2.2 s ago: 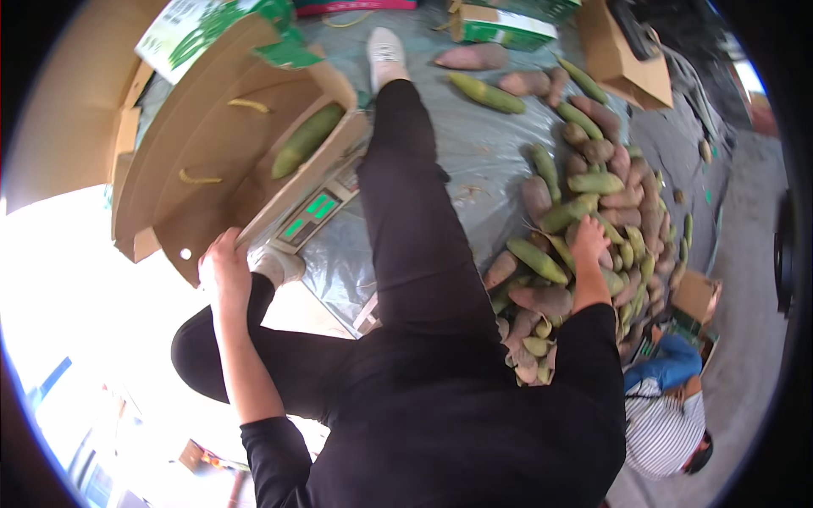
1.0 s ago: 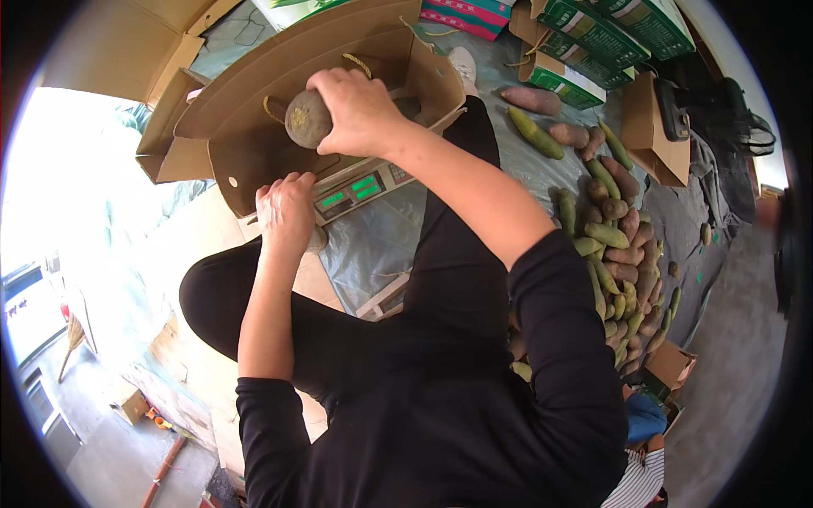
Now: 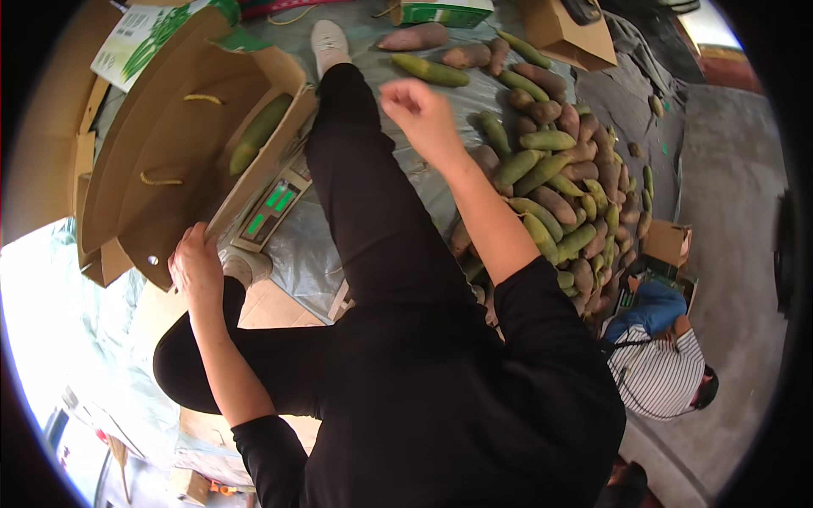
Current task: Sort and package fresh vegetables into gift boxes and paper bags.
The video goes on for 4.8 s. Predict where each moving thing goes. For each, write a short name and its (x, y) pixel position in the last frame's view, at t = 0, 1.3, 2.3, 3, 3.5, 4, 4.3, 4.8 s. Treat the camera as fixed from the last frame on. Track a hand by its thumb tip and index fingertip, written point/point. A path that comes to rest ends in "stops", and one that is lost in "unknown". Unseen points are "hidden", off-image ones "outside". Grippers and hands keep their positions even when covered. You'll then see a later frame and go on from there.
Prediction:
cardboard gift box with rope handles: (197, 152) (201, 149) (188, 164) (181, 149) (202, 144) (195, 155) stops
green radish: hidden (526, 207) (349, 45) (209, 181) stops
green radish: (496, 220) (496, 220) (496, 220) (496, 220) (496, 220) (483, 213) (481, 212) (450, 116)
right hand: (386, 104)/(386, 91) (534, 213)/(531, 212) (469, 4)/outside (191, 159)/(187, 137) (485, 160)/(487, 153) (497, 234)/(508, 211) (499, 226)/(504, 208) (470, 151)/(479, 117)

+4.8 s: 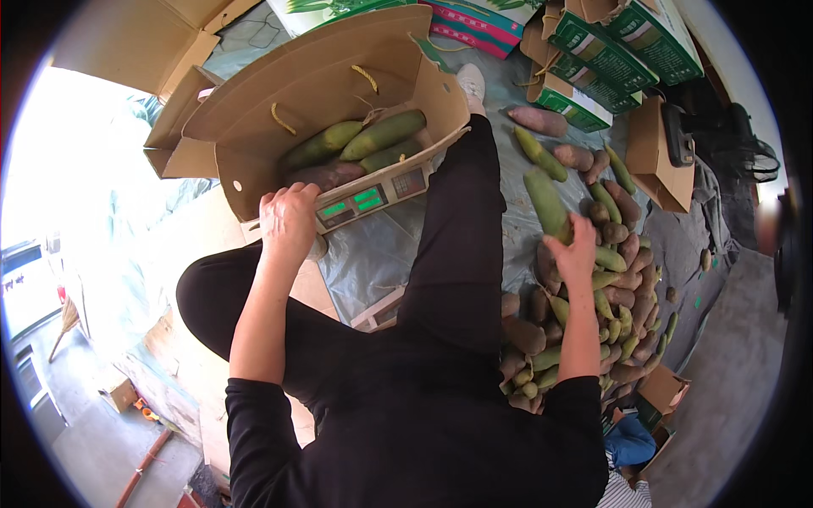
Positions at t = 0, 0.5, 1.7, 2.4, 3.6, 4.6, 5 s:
cardboard gift box with rope handles: (330, 121) (318, 105) (331, 130) (330, 125) (314, 133) (338, 129) (338, 129)
green radish: (547, 206) (320, 127) (317, 157) stops
large purple radish: (522, 334) (522, 334) (516, 330) (526, 312) (374, 146) (388, 150) (388, 150)
green radish: hidden hidden hidden hidden hidden (500, 242) (520, 259)
left hand: (311, 203)/(314, 196) (314, 205)/(316, 199) (304, 204)/(305, 188) (312, 203)/(313, 195) (312, 203)/(312, 196) (258, 212)/(257, 180) (251, 210)/(243, 180)
right hand: (549, 241)/(569, 217) (372, 151)/(367, 105) (515, 325)/(525, 309) (534, 328)/(545, 299) (400, 126)/(376, 91) (504, 235)/(509, 220) (493, 239)/(492, 225)

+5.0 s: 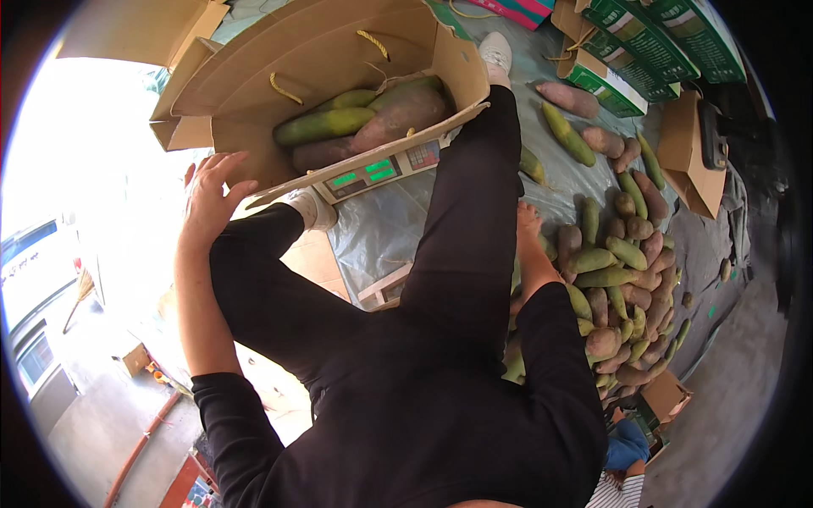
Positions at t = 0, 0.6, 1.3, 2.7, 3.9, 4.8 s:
cardboard gift box with rope handles: (337, 99) (337, 99) (329, 106) (332, 102) (324, 87) (168, 344)
green radish: (540, 241) (552, 238) (472, 68) (373, 84) (373, 84) hidden
left hand: (249, 184)/(241, 153) (273, 182)/(263, 158) (272, 188)/(271, 182) (245, 157)/(242, 146) (234, 142)/(241, 140) (192, 334)/(197, 329)
right hand: (512, 219)/(513, 204) (557, 219)/(560, 216) (572, 53)/(550, 47) (546, 152)/(543, 143) (452, 44)/(456, 51) (212, 243)/(212, 238)

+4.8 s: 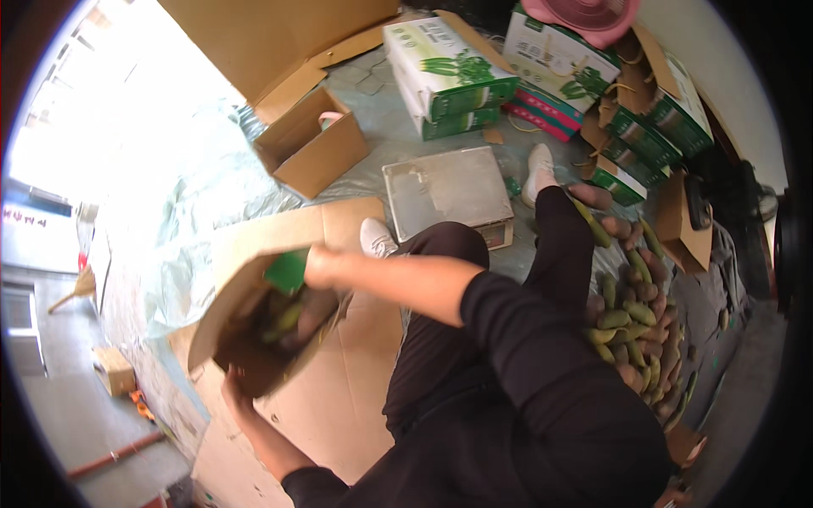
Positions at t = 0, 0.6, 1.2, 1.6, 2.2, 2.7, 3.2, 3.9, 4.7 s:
cardboard gift box with rope handles: (267, 324) (311, 369) (437, 369) stops
green and white gift box with rope handles: (671, 102) (671, 102) (671, 102) (671, 102) (722, 114) (730, 135) (708, 146) (497, 144) (495, 160)
left hand: (239, 340)/(243, 338) (235, 396)/(240, 397) (201, 333)/(197, 330) (461, 175)/(468, 155) (475, 196)/(477, 180) (481, 203)/(483, 188) (475, 182)/(479, 153) (329, 139)/(325, 125) (447, 193)/(451, 167)
right hand: (322, 252)/(318, 249) (332, 316)/(323, 312) (549, 145)/(543, 136) (663, 153)/(680, 151) (695, 117)/(704, 111) (753, 186)/(757, 180) (768, 200)/(768, 187) (592, 142)/(586, 136) (555, 160)/(556, 147)

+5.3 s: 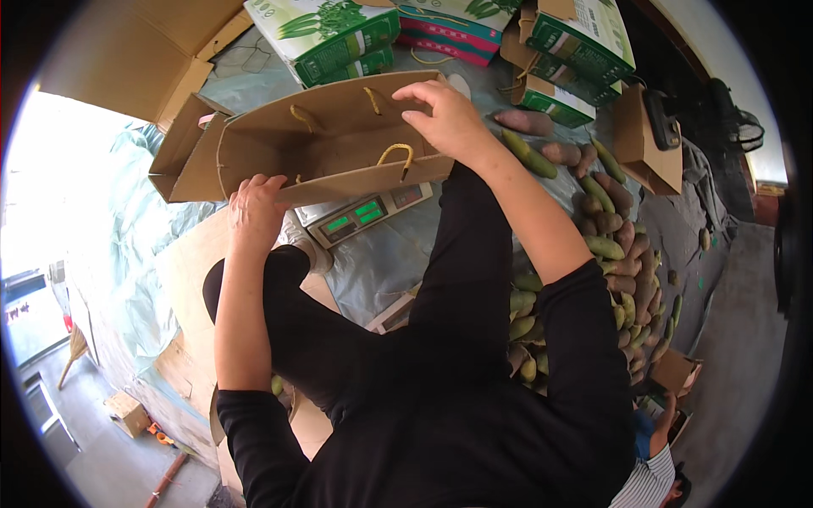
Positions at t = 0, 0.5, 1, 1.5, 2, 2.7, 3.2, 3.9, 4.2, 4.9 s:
green and white gift box with rope handles: (337, 142) (343, 143) (346, 146) (337, 145) (335, 151) (325, 151) (342, 154) (346, 153) (337, 153) (322, 162)
green radish with long root: hidden hidden (503, 278) (501, 276) (537, 229) (344, 138) hidden hidden hidden hidden
green radish: hidden hidden hidden hidden hidden hidden hidden (524, 328) (512, 308) (358, 114)
left hand: (283, 204)/(282, 179) (293, 201)/(293, 194) (288, 200)/(285, 189) (293, 210)/(287, 204) (293, 213)/(290, 209) (293, 214)/(287, 212) (284, 220)/(282, 208) (287, 219)/(287, 207) stops
right hand: (409, 115)/(402, 99) (409, 143)/(417, 112) (497, 218)/(498, 210) (498, 308)/(492, 296) (533, 238)/(544, 215) (367, 146)/(347, 118) (488, 168)/(491, 150) (497, 329)/(491, 320) (526, 312)/(522, 298) (408, 131)/(391, 91)

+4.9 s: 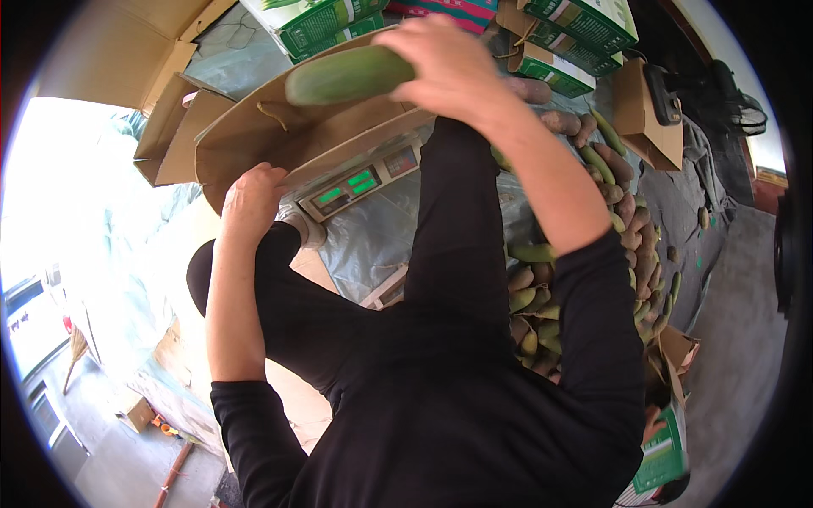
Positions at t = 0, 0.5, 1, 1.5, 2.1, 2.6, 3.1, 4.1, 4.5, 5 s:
green and white gift box with rope handles: (311, 127) (324, 114) (327, 122) (361, 106) (326, 118) (320, 118) (315, 117) (327, 121) (329, 116) (322, 118)
green radish: (349, 76) hidden hidden hidden (371, 135) (371, 135) hidden hidden hidden hidden
plump green radish: hidden hidden hidden hidden (512, 242) (494, 76) (307, 128) (334, 129) stops
green and white gift box with rope handles: (661, 425) (661, 425) (661, 425) (661, 425) (661, 425) (661, 425) (661, 425) (594, 151) (589, 163) (686, 92)
left hand: (281, 192)/(280, 179) (286, 188)/(285, 178) (277, 192)/(277, 178) (312, 179)/(313, 165) (285, 192)/(287, 181) (286, 199)/(285, 191) (284, 195)/(282, 187) (281, 193)/(280, 179) (284, 193)/(281, 185) (284, 194)/(282, 186)
right hand: (403, 90)/(385, 48) (304, 141)/(289, 115) (510, 177)/(514, 165) (505, 241)/(504, 238) (527, 214)/(518, 226) (588, 78)/(552, 78) (343, 67)/(339, 64) (596, 201)/(628, 202) (638, 233)/(648, 220) (682, 192)/(687, 184)

